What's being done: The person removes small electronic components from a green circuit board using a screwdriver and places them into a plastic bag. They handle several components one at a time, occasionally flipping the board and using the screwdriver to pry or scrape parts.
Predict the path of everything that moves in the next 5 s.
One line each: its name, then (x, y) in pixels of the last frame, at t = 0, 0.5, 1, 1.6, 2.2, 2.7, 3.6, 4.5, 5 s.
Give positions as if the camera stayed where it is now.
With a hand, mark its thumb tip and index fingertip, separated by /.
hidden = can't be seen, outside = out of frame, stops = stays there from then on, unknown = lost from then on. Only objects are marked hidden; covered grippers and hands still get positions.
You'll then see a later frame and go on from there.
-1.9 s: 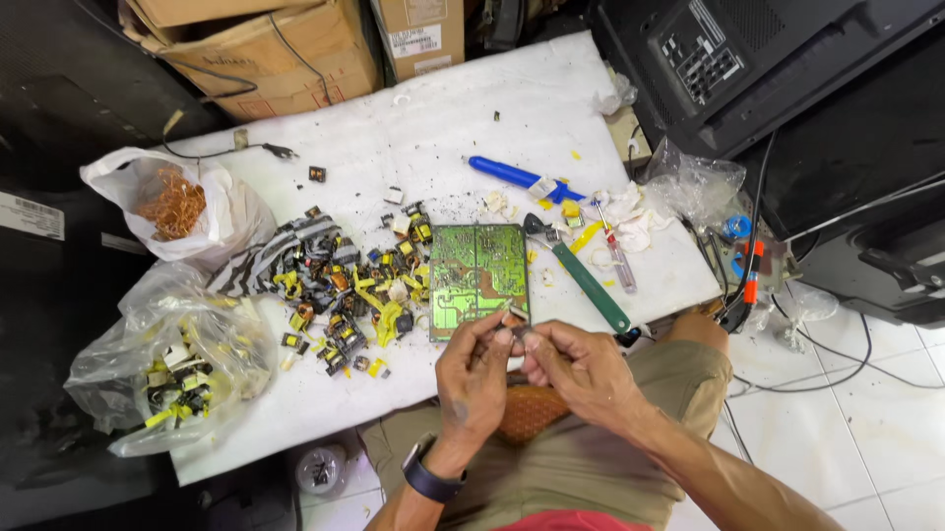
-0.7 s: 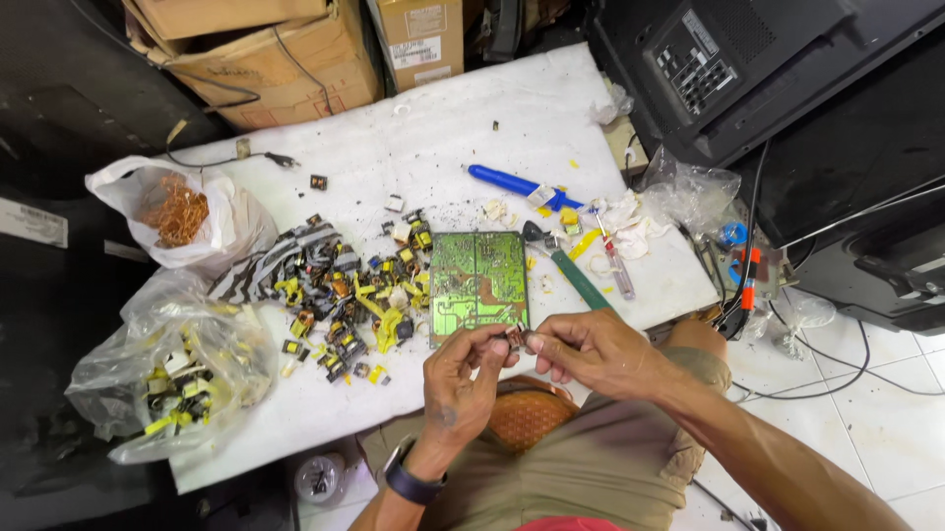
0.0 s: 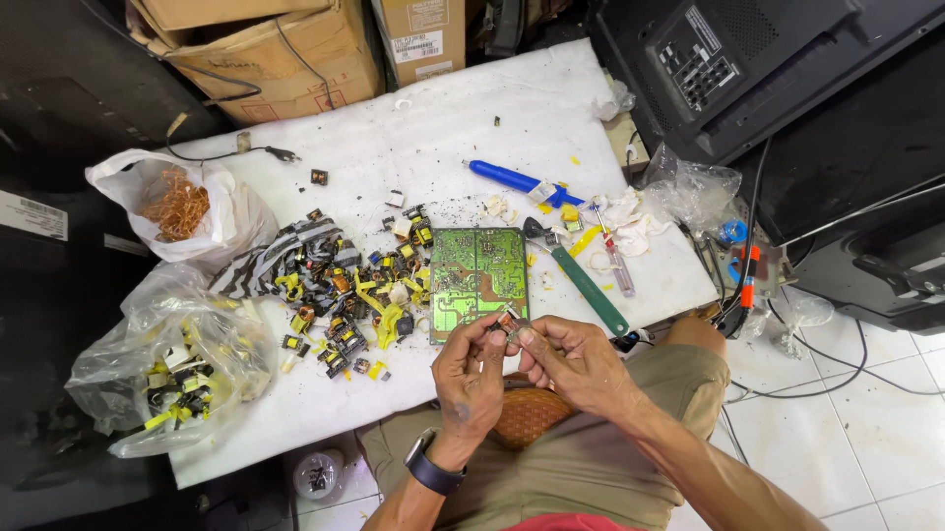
small black transformer with copper winding: (508, 323) (509, 330) (506, 323) (504, 313) (506, 310) (506, 315) (498, 352) (541, 322) (527, 319)
small metal blade: hidden hidden hidden hidden (516, 328) (541, 307) hidden hidden hidden
left hand: (498, 336)/(498, 317) (498, 339)/(501, 325) (496, 337)/(496, 324) (498, 331)/(493, 313) (500, 326)/(496, 310) (504, 334)/(501, 323) (484, 341)/(495, 336) (269, 234)/(267, 228) (129, 203)/(119, 188)
right hand: (521, 335)/(513, 354) (522, 338)/(522, 360) (519, 336)/(524, 358) (512, 331)/(511, 357) (520, 339)/(522, 331) (519, 339)/(523, 314) (521, 363)/(512, 351) (555, 327)/(549, 316) (540, 323)/(534, 314)

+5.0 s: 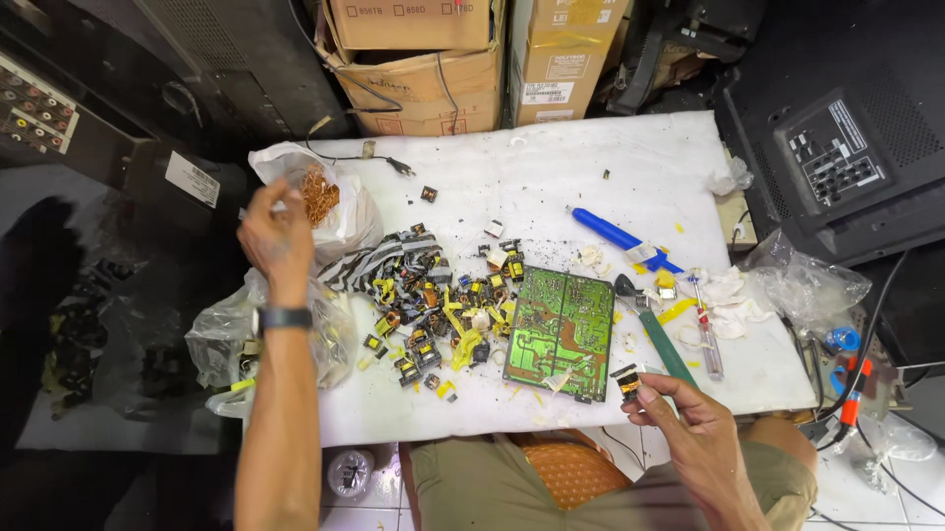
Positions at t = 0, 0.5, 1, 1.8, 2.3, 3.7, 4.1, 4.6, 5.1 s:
small black transformer with copper winding: (628, 383) (583, 367) (592, 375) (620, 395) (622, 396) (605, 393) (599, 380) (605, 392) (595, 386)
left hand: (293, 194)/(287, 179) (580, 387)/(578, 371) (586, 389)/(585, 370) (610, 411)/(609, 386) (613, 408)/(619, 386) (598, 406)/(601, 381) (594, 397)/(591, 370) (594, 403)/(597, 381) (587, 399)/(587, 377)
right hand: (643, 391)/(635, 381) (598, 382)/(591, 370) (642, 407)/(626, 385) (653, 408)/(644, 413) (645, 407)/(634, 421) (617, 403)/(614, 413) (614, 396)/(610, 407) (618, 405)/(619, 415) (609, 401)/(606, 407)

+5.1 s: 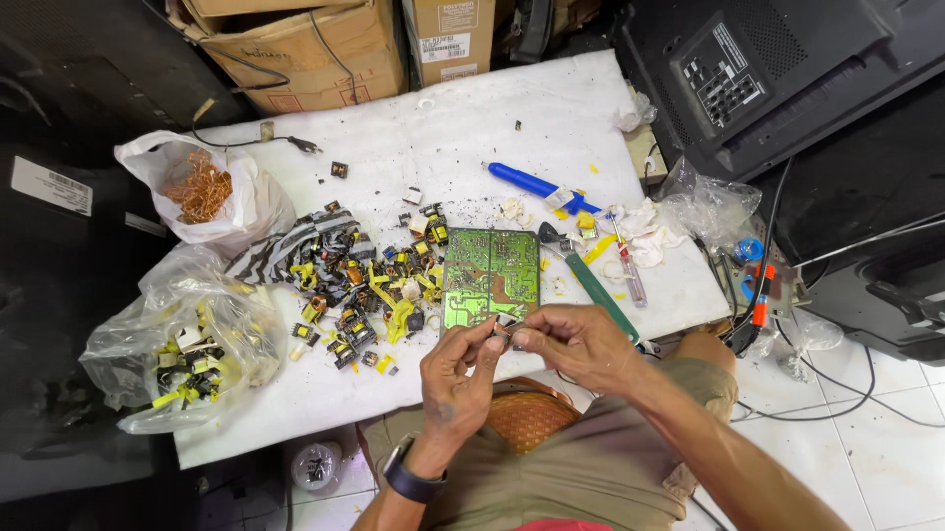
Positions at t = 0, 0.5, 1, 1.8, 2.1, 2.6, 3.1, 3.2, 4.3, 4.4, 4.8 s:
right hand: (517, 339)/(518, 346) (506, 338)/(514, 351) (523, 334)/(519, 337) (516, 337)/(514, 350) (521, 334)/(521, 344) (527, 341)/(530, 352) (521, 331)/(524, 350) (522, 333)/(526, 352) (544, 342)/(523, 315) (519, 346)/(521, 311) (525, 333)/(529, 304)

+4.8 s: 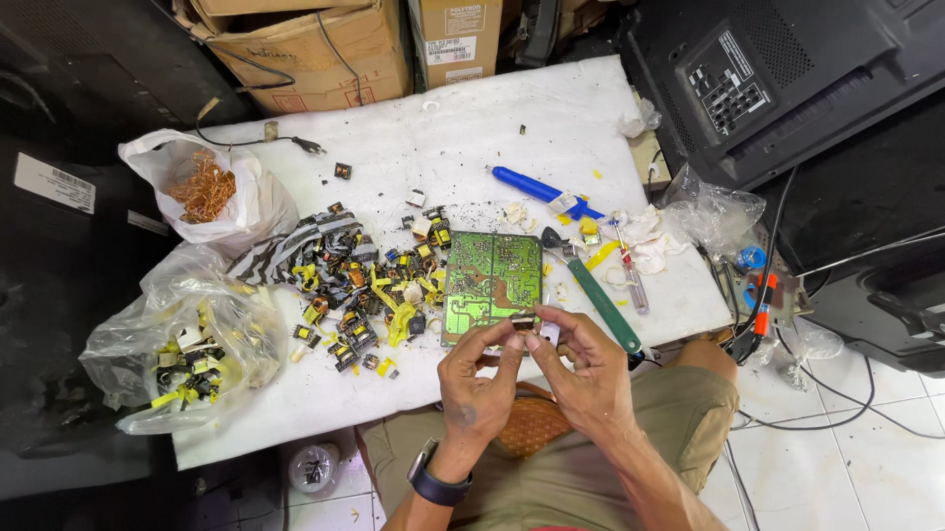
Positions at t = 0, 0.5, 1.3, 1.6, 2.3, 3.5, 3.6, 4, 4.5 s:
small black transformer with copper winding: (523, 324) (519, 334) (540, 336) (532, 337) (514, 342) (540, 317) (538, 328) (546, 333) (594, 302)
small metal blade: (549, 333) (551, 327) (569, 326) (561, 325) hidden (581, 314) (580, 321) (583, 332) (633, 302)
left hand: (518, 340)/(515, 324) (521, 349)/(511, 332) (504, 323)/(523, 326) (484, 335)/(497, 336) (399, 282)/(415, 281) (541, 285)/(538, 252) (536, 274)/(536, 246) (525, 252)/(540, 257) (567, 312)/(576, 293)
right hand: (531, 340)/(534, 311) (533, 357)/(535, 325) (549, 335)/(556, 299) (552, 334)/(552, 303) (531, 339)/(531, 317) (558, 322)/(571, 297) (558, 330)/(564, 308) (563, 334)/(565, 317) (614, 307)/(628, 284)

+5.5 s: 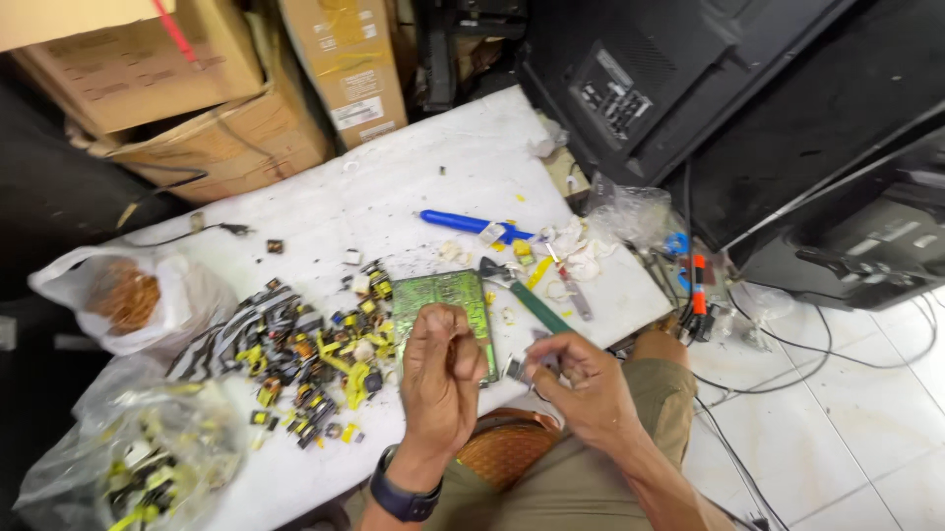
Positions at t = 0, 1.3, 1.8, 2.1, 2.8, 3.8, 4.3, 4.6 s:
small black transformer with copper winding: (518, 372) (532, 316) (482, 367) (504, 326) (511, 336) (460, 361) (448, 371) (448, 371)
small metal blade: (543, 345) (580, 292) hidden hidden hidden (493, 329) (483, 340) (483, 339)
left hand: (437, 319)/(453, 333) (428, 324)/(427, 357) (433, 329)/(429, 347) (381, 334)/(386, 356) (146, 302)/(158, 289) (128, 304)/(118, 267) (128, 299)/(118, 252) (118, 300)/(93, 248)
right hand: (530, 366)/(530, 360) (553, 321)/(564, 310) (496, 365)/(503, 345) (522, 332)/(536, 313) (525, 341)/(539, 320) (478, 365)/(486, 350) (468, 376)/(474, 359) (470, 375)/(474, 360)

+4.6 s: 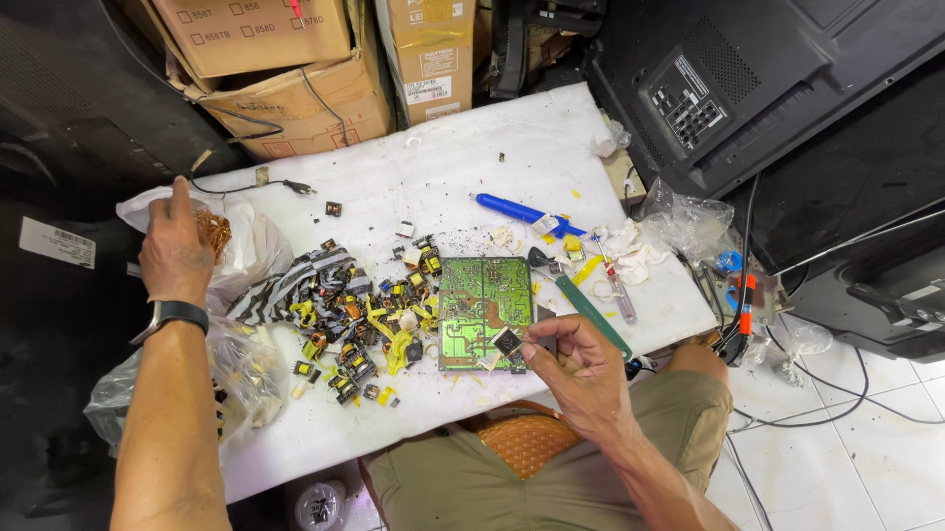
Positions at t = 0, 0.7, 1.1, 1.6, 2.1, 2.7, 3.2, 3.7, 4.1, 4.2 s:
small black transformer with copper winding: (506, 342) (502, 331) (498, 336) (510, 345) (519, 354) (515, 343) (515, 353) (512, 352) (503, 369) (508, 355)
small metal blade: (545, 317) (543, 314) (530, 338) hidden hidden (520, 376) (550, 351) (546, 357) hidden hidden
left hand: (193, 234)/(180, 181) (513, 374)/(480, 320) (489, 356)/(484, 327) (495, 359)/(500, 334) (507, 366)/(510, 344) (503, 363)/(501, 348) (501, 367)/(501, 352) (502, 362)/(503, 353) (489, 366)/(494, 364) (497, 368)/(501, 364)
right hand: (528, 349)/(533, 335) (521, 342)/(531, 329) (540, 359)/(539, 344) (541, 368)/(529, 349) (536, 369)/(536, 369) (527, 370)/(533, 369) (532, 352)/(519, 334) (522, 352)/(516, 343) (515, 361)/(506, 350) (517, 350)/(512, 338)

